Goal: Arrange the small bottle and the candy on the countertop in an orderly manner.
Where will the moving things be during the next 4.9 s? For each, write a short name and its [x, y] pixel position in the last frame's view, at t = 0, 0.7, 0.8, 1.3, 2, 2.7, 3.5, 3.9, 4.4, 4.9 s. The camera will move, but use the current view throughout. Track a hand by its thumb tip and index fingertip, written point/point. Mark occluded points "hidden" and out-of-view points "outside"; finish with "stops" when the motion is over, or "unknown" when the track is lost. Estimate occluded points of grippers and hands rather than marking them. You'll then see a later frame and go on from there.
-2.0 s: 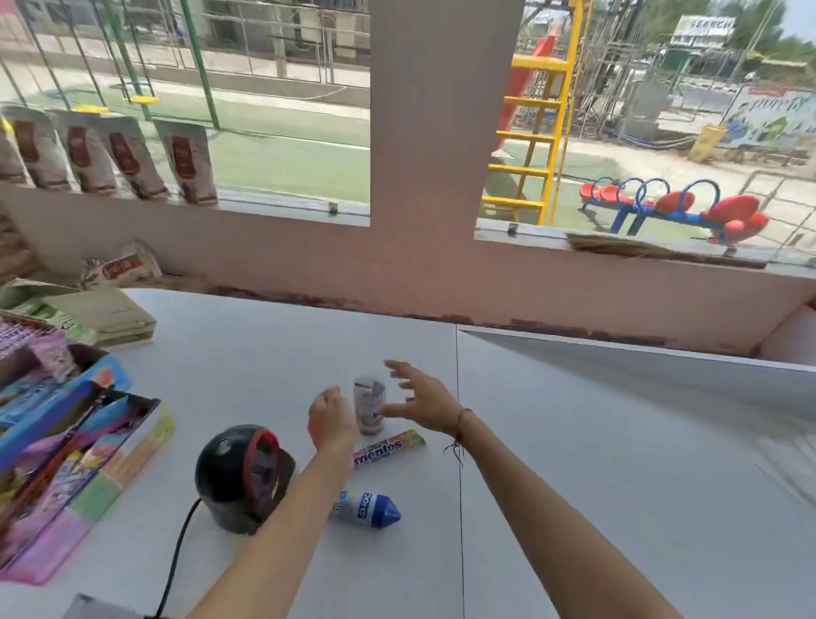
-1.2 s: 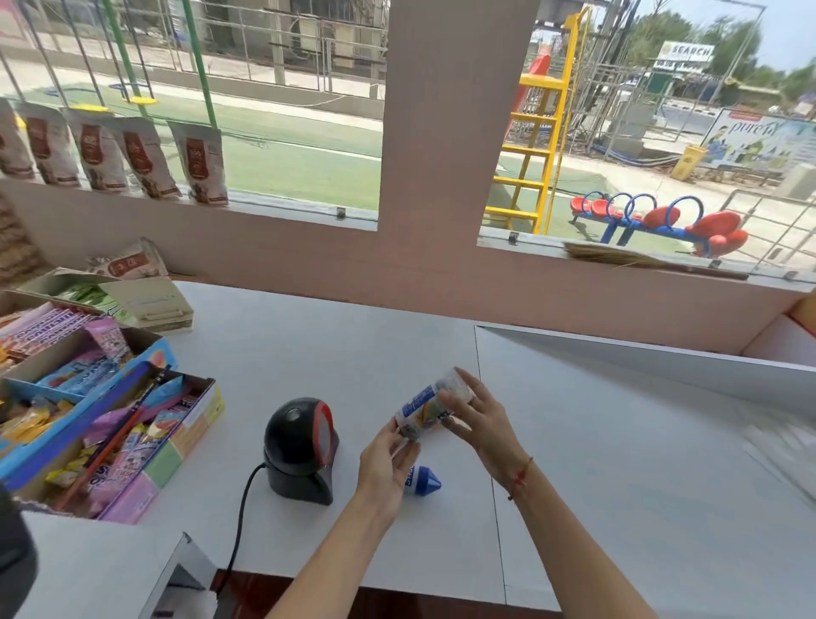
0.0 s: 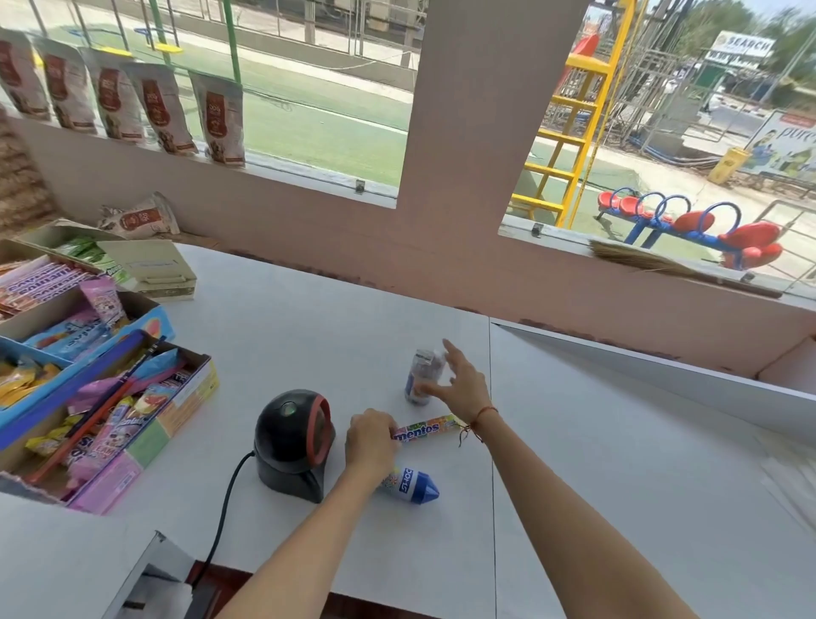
Mentos candy roll: [425, 429] [419, 431] [394, 437] [375, 438] [450, 427] stops
small bottle with pointed blue cap: [408, 484] [408, 484] [408, 484] [408, 484] [409, 478] [426, 491] [378, 436] [415, 401] stops
left hand: [397, 435]/[396, 423] [408, 482]/[400, 464] [409, 494]/[396, 482] [398, 492]/[381, 486] [406, 496]/[391, 464] [411, 528]/[394, 479] [368, 483]/[361, 460] [389, 461]/[378, 437] [378, 495]/[390, 488] outside
right hand: [417, 383]/[443, 345] [422, 423]/[421, 413] [386, 435]/[389, 425] [366, 429]/[371, 418] [434, 449]/[432, 443] [434, 497]/[436, 479] [382, 464]/[374, 430] [415, 419]/[413, 384] [421, 417]/[415, 381] outside

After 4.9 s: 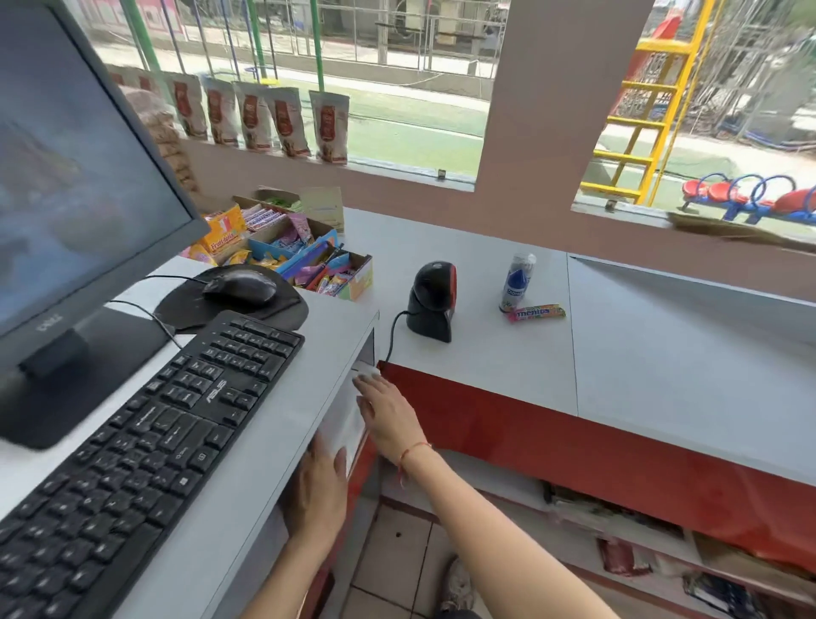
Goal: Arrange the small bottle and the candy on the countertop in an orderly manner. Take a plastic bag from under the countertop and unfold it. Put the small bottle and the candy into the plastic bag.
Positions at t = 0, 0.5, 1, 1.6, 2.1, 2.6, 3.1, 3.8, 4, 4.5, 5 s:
small clear bottle: [524, 268] [524, 268] [524, 268] [524, 268] [524, 268] [524, 268] [524, 268] [524, 268] [524, 268] [523, 265] [541, 217]
white plastic bag with red logo: [347, 415] [342, 423] [486, 339] [627, 228] [648, 191] [637, 173] [590, 150] [602, 156] [600, 170] [559, 216] [555, 204]
left hand: [342, 446]/[315, 419] [343, 473]/[314, 444] [499, 367]/[493, 371] [663, 152]/[639, 164] [645, 107]/[611, 123] [617, 101]/[613, 100] [600, 77]/[608, 96] [590, 148]/[586, 154] [579, 124]/[575, 134] [536, 177]/[533, 196] [532, 176]/[529, 190]
right hand: [360, 397]/[356, 377] [353, 411]/[350, 396] [562, 312]/[560, 296] [662, 217]/[671, 200] [671, 137]/[672, 150] [656, 126]/[678, 119] [633, 146]/[629, 124] [587, 184]/[601, 162] [568, 211]/[589, 164] [523, 278]/[509, 256] [539, 228]/[539, 209]

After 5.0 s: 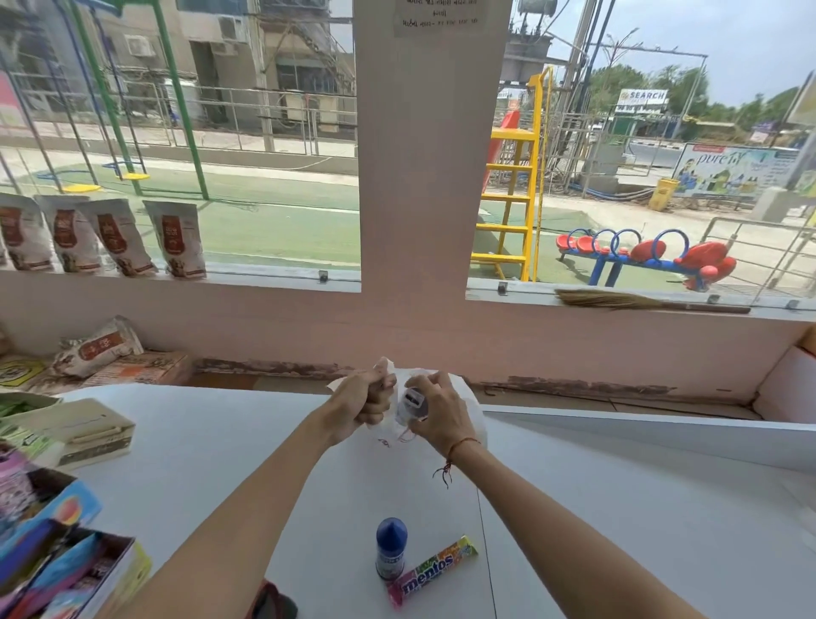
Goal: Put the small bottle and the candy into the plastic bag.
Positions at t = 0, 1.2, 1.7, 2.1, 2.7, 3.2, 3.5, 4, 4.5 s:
small clear bottle: [413, 405] hidden [411, 436] [411, 436] [411, 436] [418, 458] hidden hidden hidden
Mentos candy roll: [432, 570] [432, 570] [430, 562] [422, 465] [398, 492] [404, 499] hidden hidden hidden
small bottle with pointed blue cap: [390, 548] [393, 449] [387, 458] [387, 458] [387, 458] [393, 473] hidden hidden hidden
white plastic bag with red logo: [423, 406] [419, 437] [410, 448] [405, 443] [406, 449] [408, 457] [389, 359] [417, 333] [430, 418]
left hand: [385, 357]/[382, 388] [371, 394]/[368, 423] [369, 417]/[368, 448] [367, 415]/[369, 448] [360, 406]/[369, 429] [357, 384]/[365, 396] [403, 205]/[393, 200] [366, 133]/[321, 154] [405, 303]/[390, 318]
right hand: [415, 418]/[410, 386] [410, 436]/[398, 414] [434, 574]/[419, 548] [412, 429]/[422, 444] [448, 440]/[452, 452] [458, 400]/[458, 401] [480, 232]/[493, 191] [517, 152]/[533, 119] [502, 352]/[509, 313]

